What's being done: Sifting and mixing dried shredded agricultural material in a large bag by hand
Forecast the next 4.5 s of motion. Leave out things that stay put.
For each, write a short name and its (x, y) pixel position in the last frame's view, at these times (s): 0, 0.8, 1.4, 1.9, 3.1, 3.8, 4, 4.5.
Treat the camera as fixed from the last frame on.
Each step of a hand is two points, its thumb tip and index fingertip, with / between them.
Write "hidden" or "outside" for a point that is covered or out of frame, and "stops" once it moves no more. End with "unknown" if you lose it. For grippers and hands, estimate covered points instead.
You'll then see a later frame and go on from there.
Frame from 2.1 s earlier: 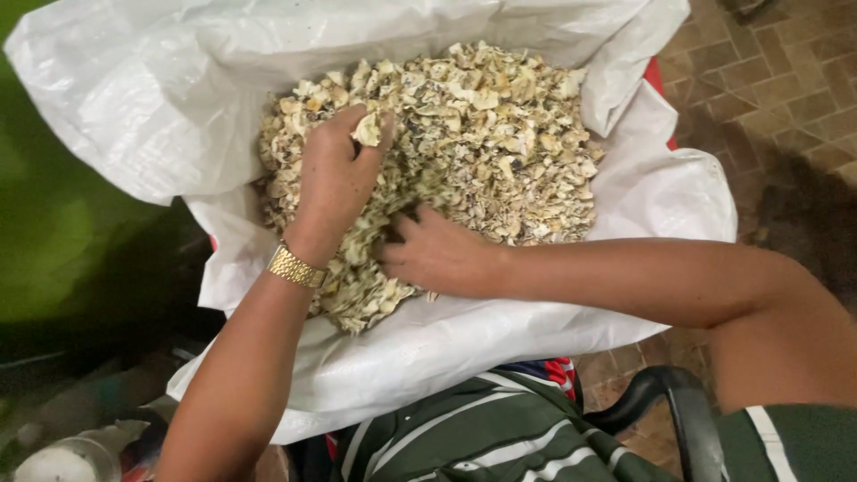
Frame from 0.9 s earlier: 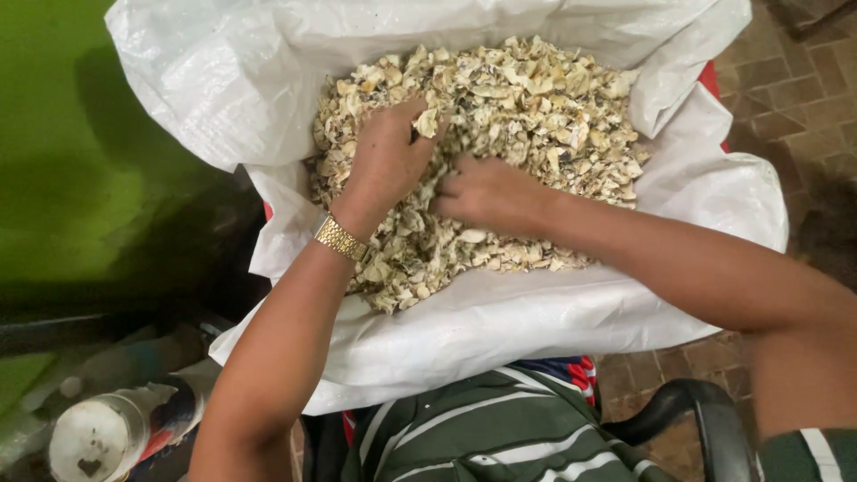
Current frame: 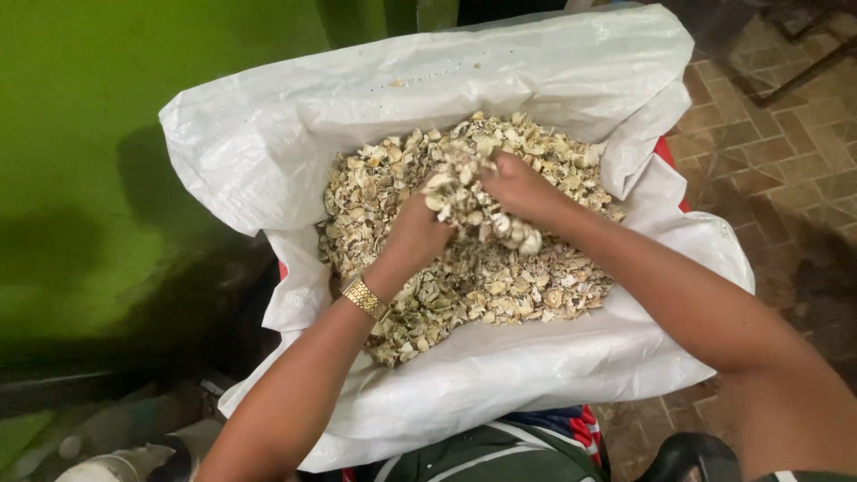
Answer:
small clump of dried pale flakes: (445, 194) (393, 174) (398, 179) (397, 178) (456, 209) (405, 176) (402, 174) (417, 184)
left hand: (481, 218)/(450, 165) (417, 181)/(425, 171) (416, 191)/(425, 179) (428, 165)/(421, 195) (447, 219)/(459, 212) (391, 195)/(418, 178) (389, 204)/(410, 164) (392, 214)/(417, 171)
right hand: (483, 182)/(479, 167) (533, 169)/(498, 152) (536, 157)/(506, 151) (560, 199)/(567, 214) (489, 201)/(492, 205) (491, 187)/(516, 198) (515, 178)/(525, 202) (513, 169)/(518, 175)

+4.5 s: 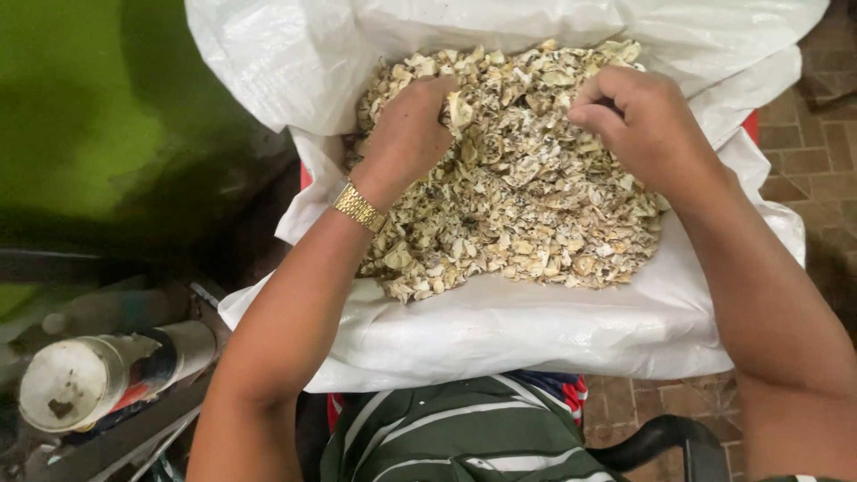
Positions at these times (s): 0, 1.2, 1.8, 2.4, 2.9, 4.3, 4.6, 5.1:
small clump of dried pale flakes: (459, 110) (474, 127) (485, 128) (488, 126) (511, 139) (437, 80) (439, 81) (454, 92)
left hand: (425, 139)/(462, 95) (459, 156)/(487, 136) (527, 135)/(519, 144) (514, 141)/(511, 153) (520, 111)/(532, 142) (440, 102)/(443, 98) (445, 103)/(448, 94) (439, 117)/(459, 83)
right hand: (575, 110)/(580, 119) (532, 142)/(533, 165) (539, 123)/(533, 134) (530, 136)/(521, 111) (533, 119)/(513, 127) (557, 112)/(572, 118) (547, 115)/(581, 146) (448, 225)/(430, 233)

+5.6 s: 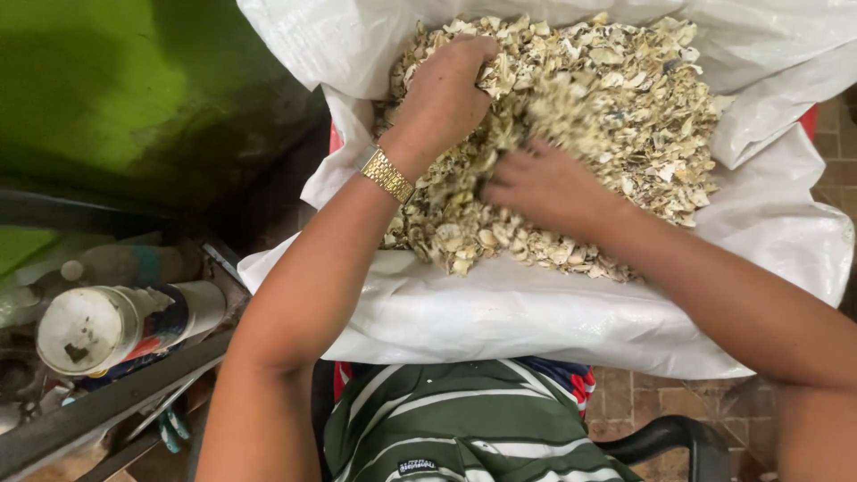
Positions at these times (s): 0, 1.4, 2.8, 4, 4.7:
right hand: (521, 203)/(483, 196) (547, 138)/(567, 169) (507, 153)/(524, 119) (596, 104)/(588, 118) (564, 148)/(524, 137)

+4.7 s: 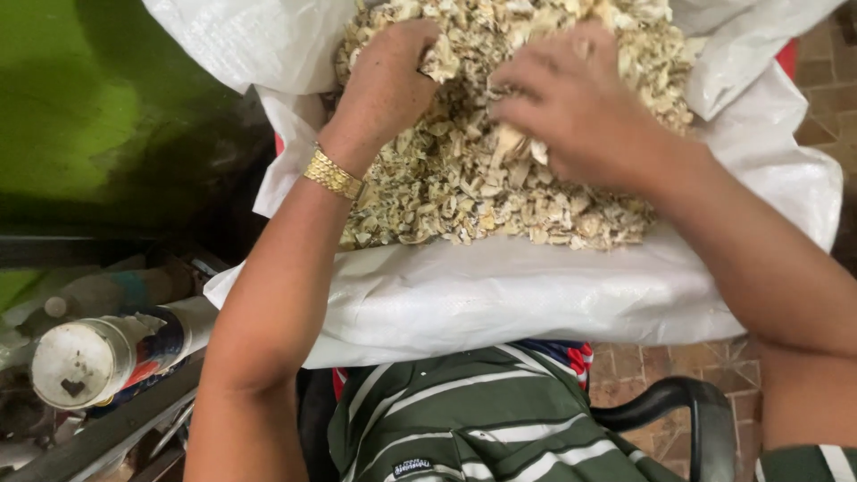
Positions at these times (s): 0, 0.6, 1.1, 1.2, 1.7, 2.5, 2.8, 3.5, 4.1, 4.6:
pile of dried beige flakes: (502, 120) (517, 112) (518, 115) (518, 113) (520, 113) (518, 108) (514, 111) (518, 115) (522, 116) (531, 109)
small clump of dried pale flakes: (441, 59) (444, 62) (445, 60) (445, 61) (443, 61) (441, 58) (436, 40) (424, 25) (431, 42) hidden
left hand: (426, 83)/(436, 81) (426, 87)/(430, 79) (421, 87)/(438, 80) (421, 89)/(436, 79) (424, 87)/(435, 78) (418, 87)/(429, 80) (432, 78)/(450, 40) (395, 56)/outside (401, 74)/(433, 16) (427, 54)/outside
right hand: (534, 120)/(489, 114) (450, 244)/(417, 227) (471, 233)/(440, 207) (472, 241)/(439, 211) (490, 195)/(462, 204) (485, 155)/(510, 170) (515, 116)/(525, 131) (416, 192)/(393, 170) (465, 243)/(444, 232) (484, 245)/(449, 221)

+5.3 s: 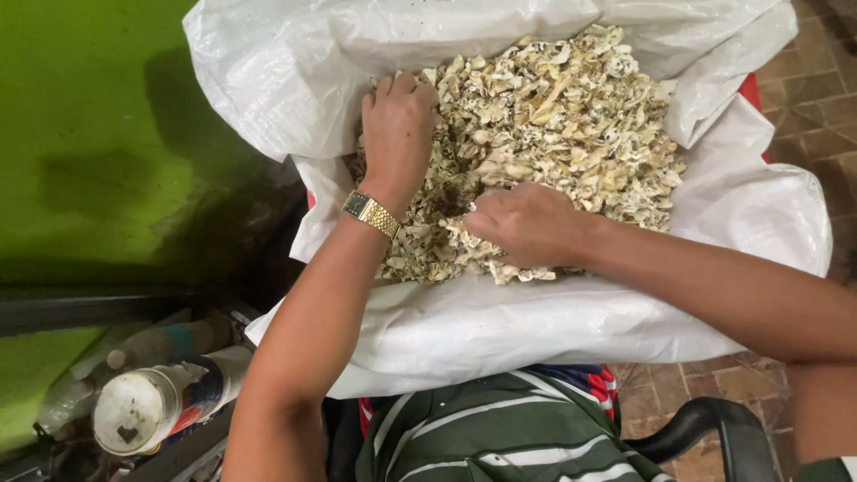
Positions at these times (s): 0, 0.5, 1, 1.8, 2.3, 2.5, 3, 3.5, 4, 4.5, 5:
pile of dried beige flakes: (520, 154) (520, 155) (507, 176) (508, 190) (533, 190) (533, 190) (533, 190) (505, 176) (507, 186) (516, 185) (502, 186)
left hand: (432, 112)/(425, 112) (446, 96)/(431, 118) (451, 87)/(453, 74) (456, 154)/(455, 175) (380, 153)/(363, 107) (357, 177)/(342, 146) (443, 202)/(429, 178) (413, 114)/(406, 102) (431, 96)/(412, 103) (472, 113)/(420, 125) (440, 150)/(416, 142)
right hand: (475, 220)/(497, 238) (480, 221)/(444, 176) (549, 177)/(528, 128) (718, 216)/(741, 178) (719, 234)/(734, 206) (709, 226)/(723, 201) (621, 240)/(642, 173) (600, 227)/(634, 155) (562, 97)/(597, 103) (508, 132)/(558, 111) (530, 160)/(502, 84)

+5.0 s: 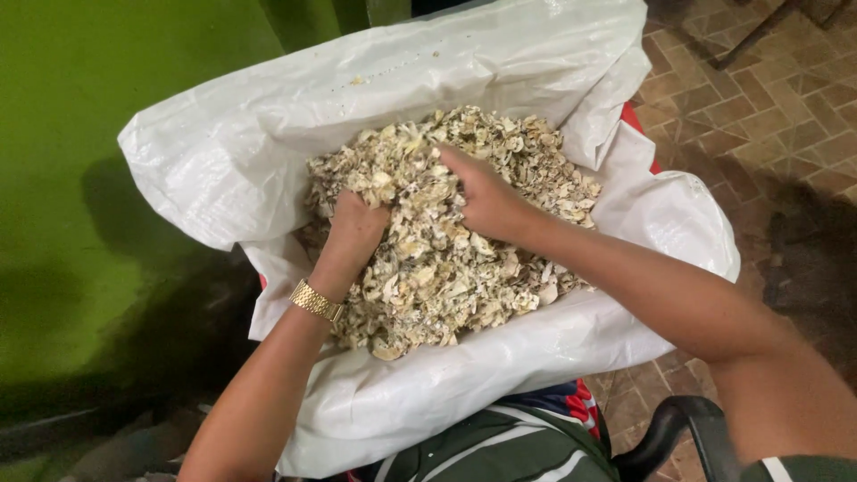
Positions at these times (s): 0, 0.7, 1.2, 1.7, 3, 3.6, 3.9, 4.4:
left hand: (387, 205)/(365, 202) (372, 178)/(366, 189) (357, 156)/(370, 189) (352, 199)/(355, 153) (389, 248)/(399, 203) (397, 229)/(397, 190) (392, 222)/(393, 189) (378, 209)/(380, 186)
right hand: (468, 202)/(428, 142) (470, 173)/(450, 143) (485, 130)/(513, 127) (510, 171)/(462, 134) (503, 173)/(515, 181) (448, 161)/(474, 142) (450, 207)/(470, 150) (472, 182)/(478, 157)

